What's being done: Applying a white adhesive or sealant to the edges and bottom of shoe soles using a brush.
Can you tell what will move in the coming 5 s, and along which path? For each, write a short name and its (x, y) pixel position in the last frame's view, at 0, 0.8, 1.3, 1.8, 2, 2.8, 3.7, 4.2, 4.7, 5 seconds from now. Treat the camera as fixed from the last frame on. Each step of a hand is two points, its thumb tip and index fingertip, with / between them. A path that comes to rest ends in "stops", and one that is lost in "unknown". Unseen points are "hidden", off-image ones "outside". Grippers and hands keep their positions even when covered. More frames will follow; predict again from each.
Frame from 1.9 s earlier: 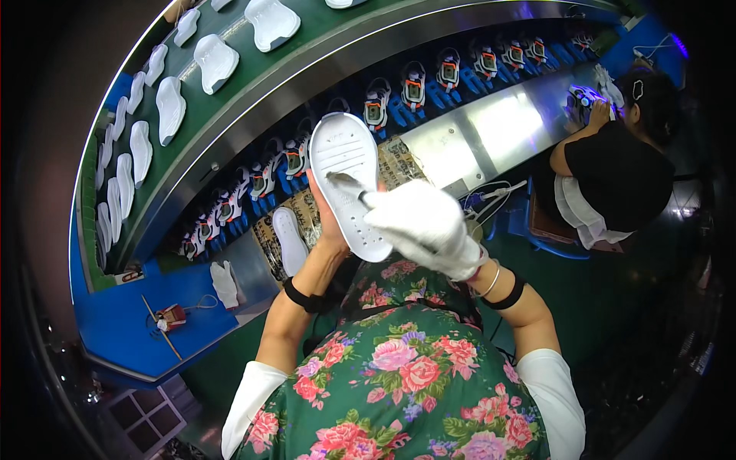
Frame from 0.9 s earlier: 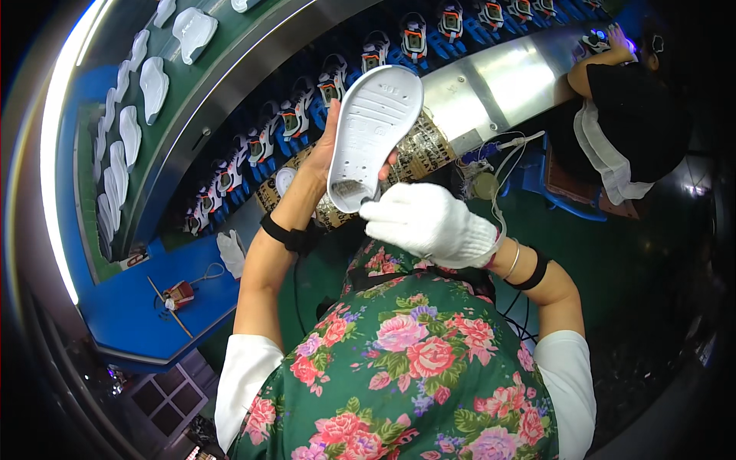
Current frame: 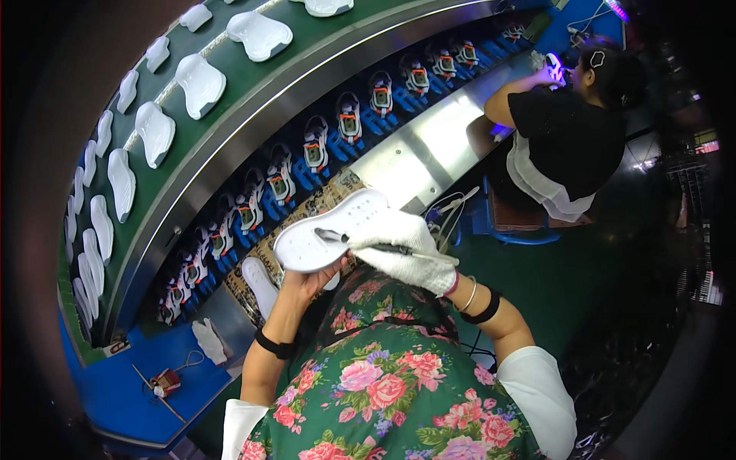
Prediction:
glue brush with hose: (350, 239) (350, 231) (347, 229) (332, 227) (355, 251) (344, 256) (355, 288) (368, 237) (408, 136) (384, 233)
white shoe sole: (331, 232) (342, 218) (324, 211) (313, 202) (310, 203) (319, 195) (341, 181) (339, 170) (374, 185) (370, 154)
left hand: (303, 227)/(329, 214) (314, 226)/(357, 210) (294, 222)/(342, 196) (280, 207)/(327, 178) (277, 205)/(323, 176) (278, 201)/(329, 176) (298, 181)/(352, 166) (299, 170)/(351, 156) (339, 177)/(384, 176) (336, 155)/(380, 149)
right hand: (362, 251)/(357, 239) (361, 232)/(347, 216) (356, 239)/(348, 225) (357, 256)/(346, 241) (359, 265)/(350, 255) (365, 270)/(359, 262) (377, 295)/(371, 287) (383, 260)/(380, 250) (421, 169)/(414, 155) (403, 245)/(398, 235)

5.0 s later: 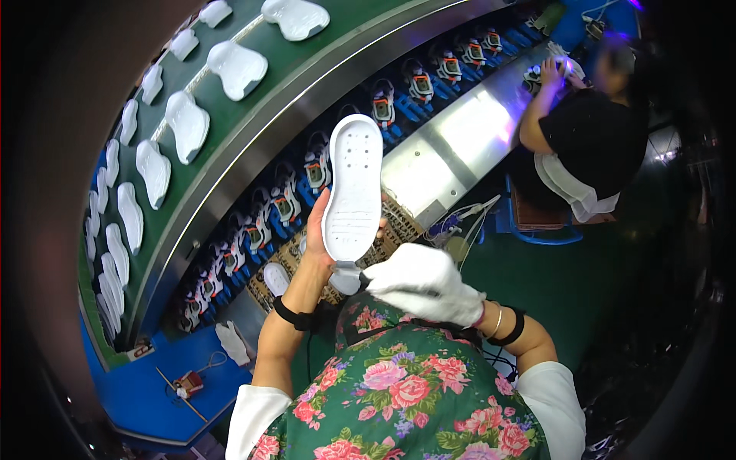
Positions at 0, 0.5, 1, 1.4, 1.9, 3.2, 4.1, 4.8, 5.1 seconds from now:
glue brush with hose: (366, 277) (476, 213) (488, 188) (491, 167) (503, 153) (441, 141) (425, 170) (444, 187) (441, 192)
white shoe sole: (353, 190) (398, 79) outside outside stops
white shoe sole: hidden hidden outside outside hidden (408, 166) (408, 173) (414, 141) (397, 134)
left hand: (324, 187)/(370, 176) (334, 89)/(401, 77) (309, 5)/outside outside outside (350, 161)/(423, 141) (364, 165)/(403, 142) (363, 138)/(434, 131) (346, 129)/(421, 134)
right hand: (386, 287)/(378, 280) (489, 217)/(486, 206) (497, 192)/(494, 182) (501, 171)/(498, 163) (508, 160)/(504, 153) (461, 153)/(459, 140) (445, 185)/(440, 166) (463, 196)/(458, 183) (460, 204)/(455, 189)

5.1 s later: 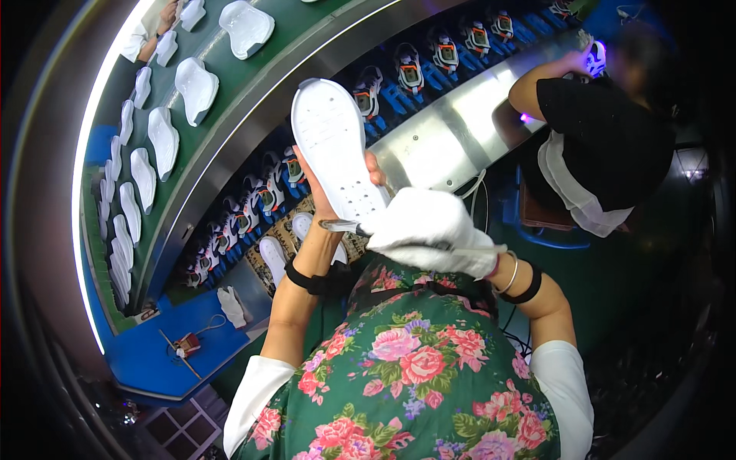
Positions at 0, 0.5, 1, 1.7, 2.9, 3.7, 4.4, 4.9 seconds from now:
glue brush with hose: (362, 229) (371, 205) (389, 228) (413, 114) (416, 105) (407, 167) (413, 187) (427, 186)
white shoe sole: (336, 155) (355, 143) (376, 126) (382, 116) (398, 133) (381, 96) (401, 85) (432, 74)
left hand: (290, 149)/(368, 152) (299, 125)/(374, 119) (325, 91)/(400, 111) (319, 134)/(364, 105) (361, 153)/(412, 134) (337, 120)/(396, 94) (348, 97)/(413, 93) (370, 84)/(435, 92)
right hand: (387, 241)/(375, 230) (390, 236)/(380, 223) (413, 229)/(407, 222) (445, 117)/(439, 101) (431, 162)/(419, 137) (417, 181)/(409, 165) (433, 205)/(427, 196) (452, 206)/(446, 196)

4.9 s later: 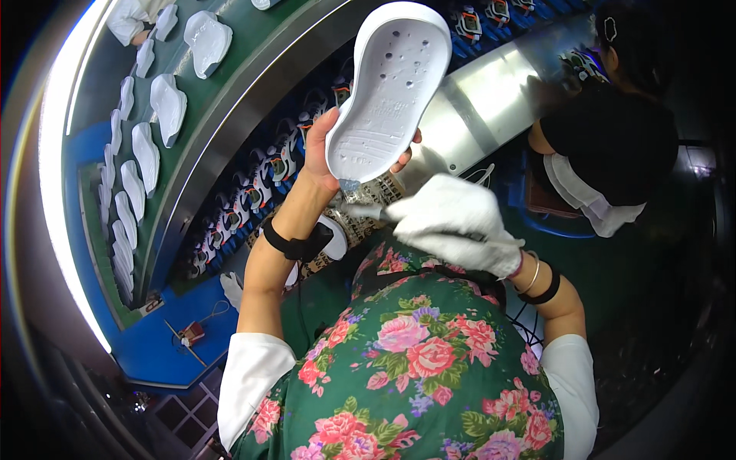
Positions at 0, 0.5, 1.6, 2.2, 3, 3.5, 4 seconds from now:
glue brush with hose: (386, 214) (386, 204) (482, 143) (471, 140) (429, 166) (497, 156) (541, 178)
white shoe sole: (385, 95) (384, 82) outside outside stops
white shoe sole: (332, 238) (332, 238) (332, 238) (332, 238) (324, 216) (397, 131) outside
left hand: (327, 102)/(406, 99) (332, 89)/(402, 86) outside (349, 170)/(356, 163) (349, 231)/(340, 222) (385, 176)/(400, 148) outside
right hand: (413, 233)/(404, 226) (413, 214)/(410, 203) (495, 153)/(494, 142) (487, 147)/(482, 134) (447, 166)/(441, 153) (512, 162)/(514, 148) (553, 186)/(557, 174)

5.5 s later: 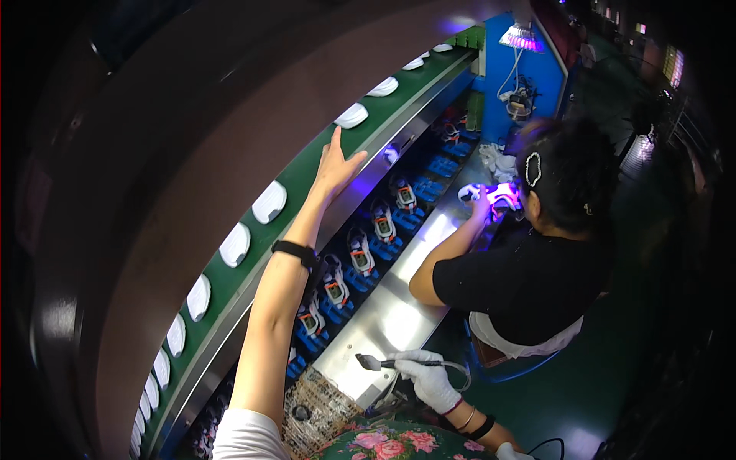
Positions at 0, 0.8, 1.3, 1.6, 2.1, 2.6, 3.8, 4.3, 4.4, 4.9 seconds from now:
glue brush with hose: (389, 363) (385, 358) (366, 354) (313, 385) (295, 381) (292, 412) (312, 416) (316, 420) (321, 409) (325, 355)
white shoe sole: (351, 115) (328, 165) (319, 384) (320, 394) (311, 392) (306, 385) (285, 369) (307, 369) (312, 364) (232, 309)
left hand: (364, 153)/(334, 123) (296, 191)/(301, 175) (307, 381)/(332, 366) (284, 383)/(329, 378) (278, 393)/(311, 364) (276, 390)/(306, 361) (247, 360)/(295, 348) (264, 343)/(326, 348) (272, 338)/(331, 345) (211, 325)/(226, 295)
right hand: (399, 365)/(396, 357) (394, 360)/(391, 353) (383, 357)/(380, 347) (332, 395)/(325, 383) (318, 411)/(302, 403) (317, 418)/(303, 413) (330, 431)/(319, 428) (339, 432)/(326, 431) (341, 425)/(328, 423) (345, 353)/(339, 345)

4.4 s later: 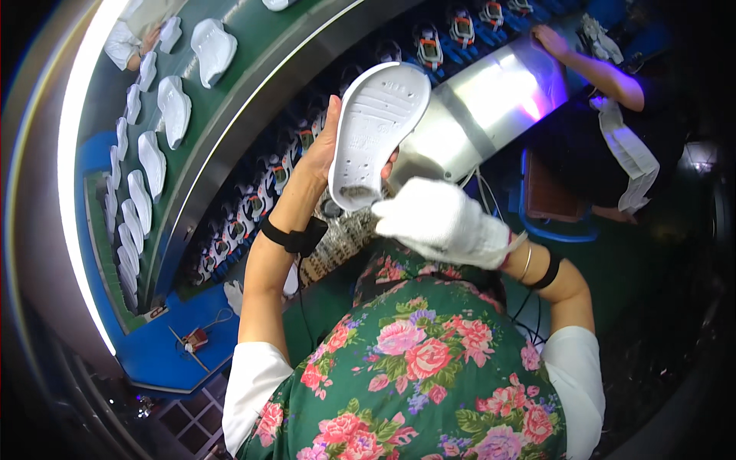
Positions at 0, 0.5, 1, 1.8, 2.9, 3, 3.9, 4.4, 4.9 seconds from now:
glue brush with hose: (375, 202) (411, 112) (392, 122) (386, 161) (394, 176) (399, 152) (404, 181) (448, 95) (533, 143)
white shoe sole: (373, 133) (269, 49) (376, 142) (377, 143) (360, 100) (363, 93) (400, 75) (409, 112) outside
left hand: (319, 95)/(400, 118) (229, 77)/(262, 32) (329, 148)/(394, 130) (346, 152)/(401, 126) (317, 107)/(384, 86) (319, 101)/(388, 81) (349, 75)/(421, 74) (377, 105)/(427, 104) outside
right hand: (396, 233)/(383, 226) (443, 116)/(437, 100) (423, 145)/(418, 115) (414, 193)/(398, 173) (416, 190)/(411, 174) (422, 181)/(413, 167) (426, 208)/(418, 204) (462, 121)/(460, 106) (546, 156)/(546, 148)

